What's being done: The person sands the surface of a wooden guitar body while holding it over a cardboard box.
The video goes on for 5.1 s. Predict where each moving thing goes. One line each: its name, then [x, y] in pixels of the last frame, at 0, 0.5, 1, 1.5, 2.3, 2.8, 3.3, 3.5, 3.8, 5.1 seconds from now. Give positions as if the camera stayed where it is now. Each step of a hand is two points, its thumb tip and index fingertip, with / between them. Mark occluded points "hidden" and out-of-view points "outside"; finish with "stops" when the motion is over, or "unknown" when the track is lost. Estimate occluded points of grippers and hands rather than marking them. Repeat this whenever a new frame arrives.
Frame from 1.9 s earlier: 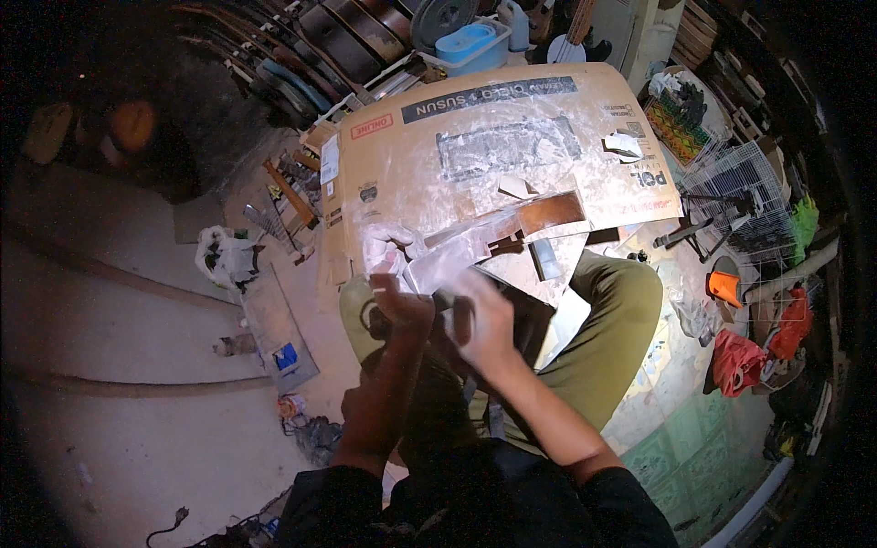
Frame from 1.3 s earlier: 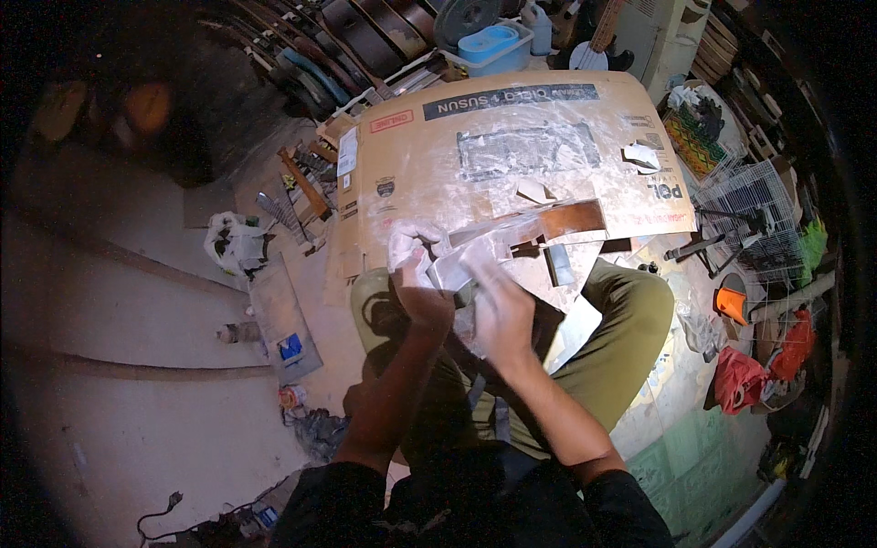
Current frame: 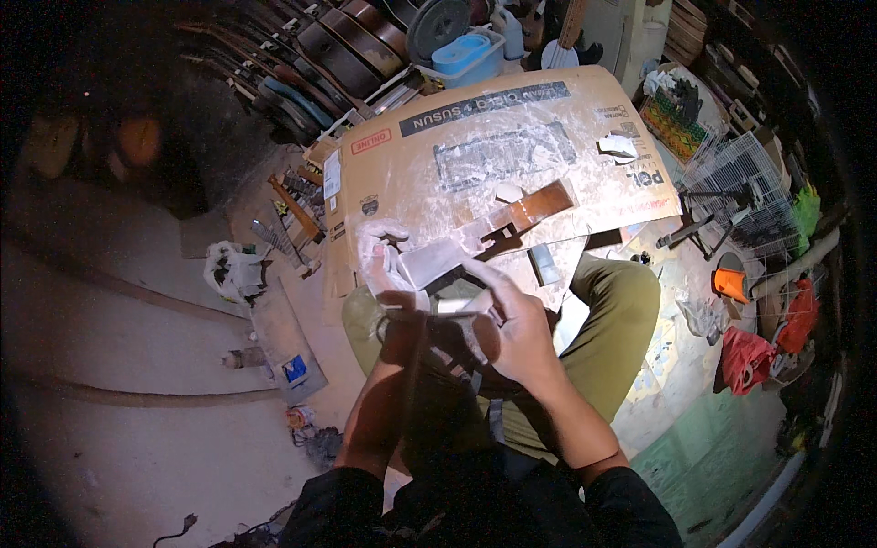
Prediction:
wooden electric guitar body: [480, 240] [479, 239] [482, 245] [481, 238] [456, 194] [453, 192] [456, 191] [456, 193] [450, 195] [437, 199]
small folded sandpaper piece: [477, 304] [471, 302] [462, 309] [503, 314] [492, 314] [487, 316] [487, 317] [486, 318] [481, 318] [480, 308]
left hand: [373, 246]/[395, 234] [387, 287]/[396, 267] [374, 271]/[395, 251] [382, 256]/[394, 244] [404, 155]/[374, 163] [403, 147]/[394, 161] [405, 146]/[392, 168] [404, 152]/[397, 165] [399, 156]/[390, 172] [394, 174]/[385, 190]
right hand: [475, 315]/[472, 262] [478, 312]/[462, 250] [466, 323]/[452, 264] [518, 318]/[514, 268] [491, 315]/[494, 294] [492, 321]/[491, 300] [491, 325]/[488, 302] [493, 327]/[490, 305] [487, 328]/[484, 306] [481, 320]/[480, 314]

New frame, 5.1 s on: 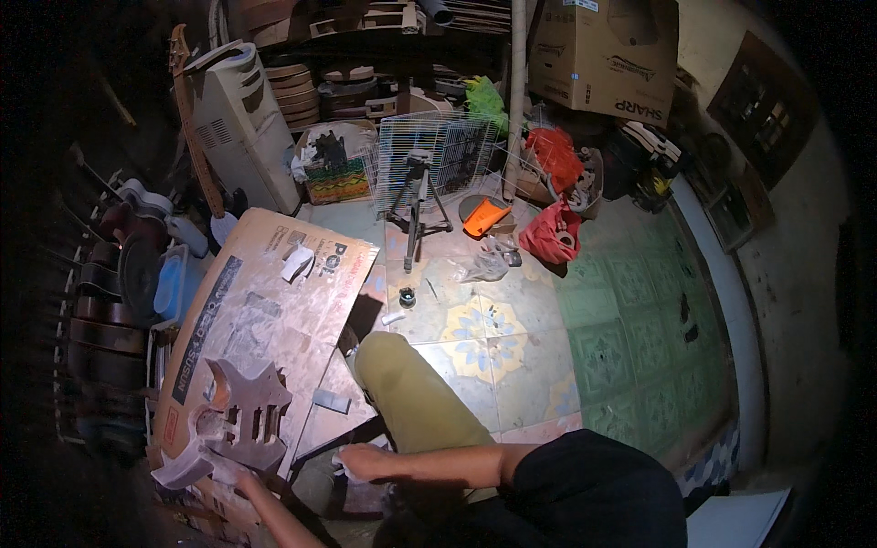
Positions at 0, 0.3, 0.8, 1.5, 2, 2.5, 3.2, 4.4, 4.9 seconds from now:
wooden electric guitar body: [240, 427] [254, 427] [229, 442] [217, 442] [214, 442] [210, 443] [215, 449] [225, 454] [219, 463]
small folded sandpaper piece: [340, 463] hidden hidden hidden hidden hidden hidden [236, 422] [228, 427]
left hand: [200, 441]/[210, 452] [164, 469]/[164, 462] [185, 455]/[191, 465] [192, 449]/[198, 459] [199, 452]/[204, 466] [204, 460]/[210, 474] [201, 458]/[213, 477] [205, 463]/[219, 481] [196, 466]/[209, 481]
right hand: [349, 470]/[345, 466] [344, 450]/[330, 441] [270, 375]/[245, 367] [284, 393]/[251, 384] [268, 403]/[231, 388] [259, 411]/[227, 395] [257, 417]/[234, 401] [270, 439]/[235, 427] [251, 438]/[239, 426]

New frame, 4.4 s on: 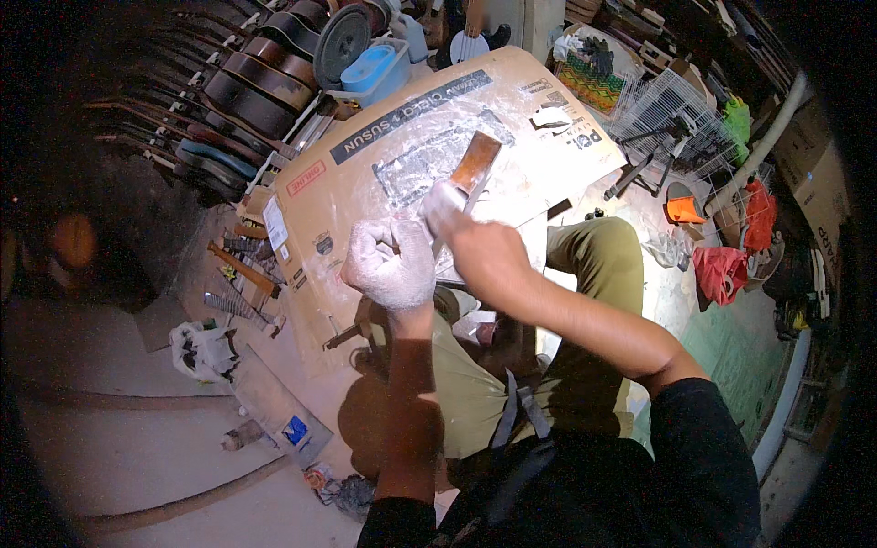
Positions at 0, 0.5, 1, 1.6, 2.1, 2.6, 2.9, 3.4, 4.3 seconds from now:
wooden electric guitar body: [438, 222] [424, 227] [429, 221] [429, 217] [421, 219] [436, 202] [427, 214] stops
small folded sandpaper piece: [441, 203] [428, 201] [440, 188] [445, 188] [445, 189] [457, 170] [444, 170] [439, 189] [435, 195]
right hand: [467, 241]/[435, 207] [447, 227]/[440, 208] [458, 215]/[451, 197] [464, 218]/[454, 192] [459, 224]/[448, 205] [480, 193]/[453, 171] [461, 215]/[441, 185] [459, 232]/[439, 208] [457, 229]/[435, 209]

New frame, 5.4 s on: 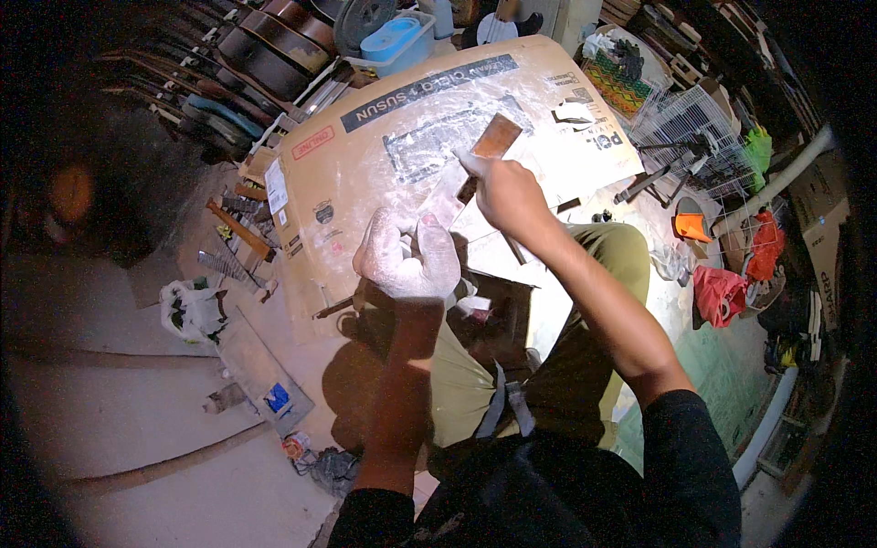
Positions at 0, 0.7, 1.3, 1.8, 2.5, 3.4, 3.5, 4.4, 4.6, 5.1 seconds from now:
wooden electric guitar body: [449, 195] [444, 202] [452, 198] [457, 211] [463, 200] [464, 191] [453, 212] [468, 197] [465, 199] [466, 190]
small folded sandpaper piece: [469, 162] [467, 168] [471, 172] [477, 185] [483, 167] [481, 162] [480, 186] [492, 164] [485, 168] hidden
left hand: [419, 220]/[417, 237] [421, 229]/[421, 241] [421, 225]/[419, 247] [426, 251]/[409, 247] [429, 242]/[427, 257] [444, 225]/[433, 250] [443, 228]/[432, 251] [457, 244]/[446, 255] [449, 243]/[441, 259] [422, 229]/[416, 249]
right hand: [495, 195]/[464, 161] [485, 204]/[468, 171] [481, 202]/[473, 188] [481, 216]/[480, 205] [485, 202]/[482, 187] [487, 188]/[489, 183] [485, 212]/[488, 212] [500, 180]/[485, 165] [494, 194]/[486, 178] [518, 173]/[489, 142]

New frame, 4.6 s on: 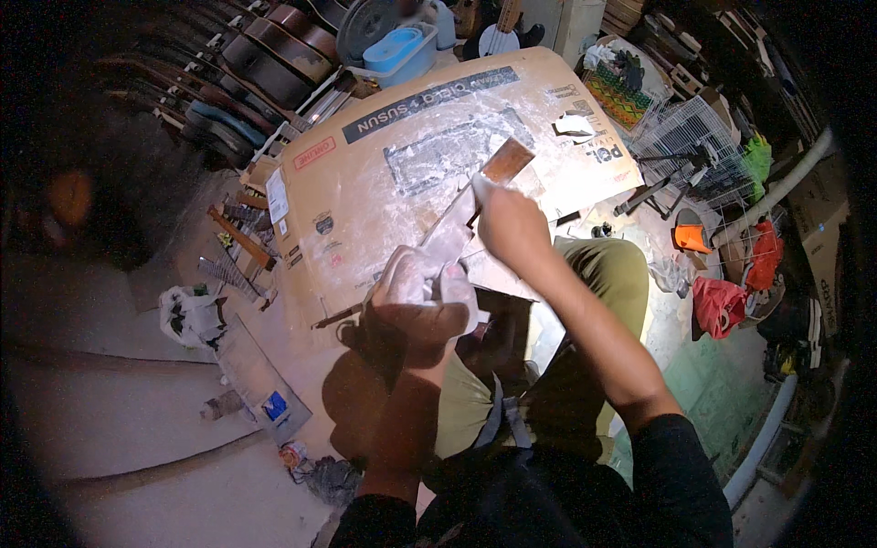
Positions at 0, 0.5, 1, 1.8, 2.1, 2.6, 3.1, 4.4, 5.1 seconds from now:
wooden electric guitar body: [459, 219] [460, 210] [453, 225] [451, 226] [457, 211] [413, 193] [404, 189] [432, 236] [427, 226]
small folded sandpaper piece: [481, 185] hidden hidden hidden hidden hidden hidden [500, 259] [497, 259]
left hand: [443, 263]/[435, 279] [417, 249]/[411, 268] [370, 237]/[368, 253] [365, 247]/[363, 259] [336, 217]/[339, 232] [273, 144]/[278, 134] [275, 145]/[276, 132] [448, 288]/[448, 285] [487, 309]/[460, 288]
right hand: [490, 211]/[482, 195] [513, 190]/[485, 159] [488, 244]/[470, 186] [471, 249]/[438, 204] [464, 281]/[448, 269] [491, 276]/[486, 274] [489, 283]/[487, 281] [490, 264]/[501, 256] [478, 261]/[499, 263]

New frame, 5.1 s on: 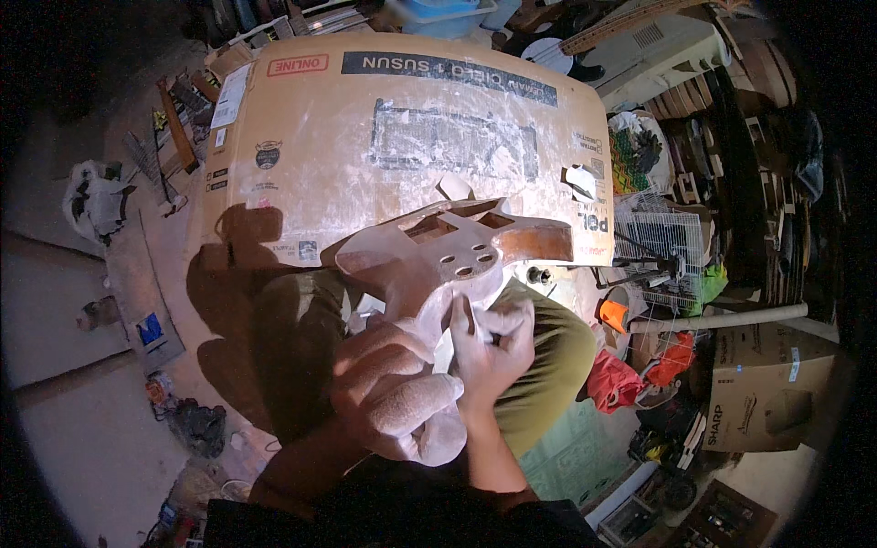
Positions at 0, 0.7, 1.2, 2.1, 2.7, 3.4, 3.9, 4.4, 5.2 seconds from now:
wooden electric guitar body: [432, 263] [430, 259] [434, 263] [450, 276] [440, 263] [434, 262] [438, 261] [443, 260] [527, 273]
small folded sandpaper piece: [476, 312] [472, 308] [477, 318] [521, 355] [464, 321] [470, 323] [472, 329] [476, 333] hidden
left hand: [470, 407]/[450, 377] [456, 405]/[454, 391] [450, 395]/[452, 385] [450, 383]/[451, 377] [451, 413]/[442, 392] [465, 423]/[470, 395] [470, 421]/[461, 400] [469, 422]/[460, 397] [450, 400]/[441, 382]
right hand: [452, 302]/[476, 319] [458, 296]/[482, 321] [455, 302]/[481, 327] [506, 341]/[523, 351] [453, 316]/[473, 316] [463, 316]/[478, 319] [462, 321]/[480, 321] [466, 324]/[483, 328] [439, 305]/[457, 290]

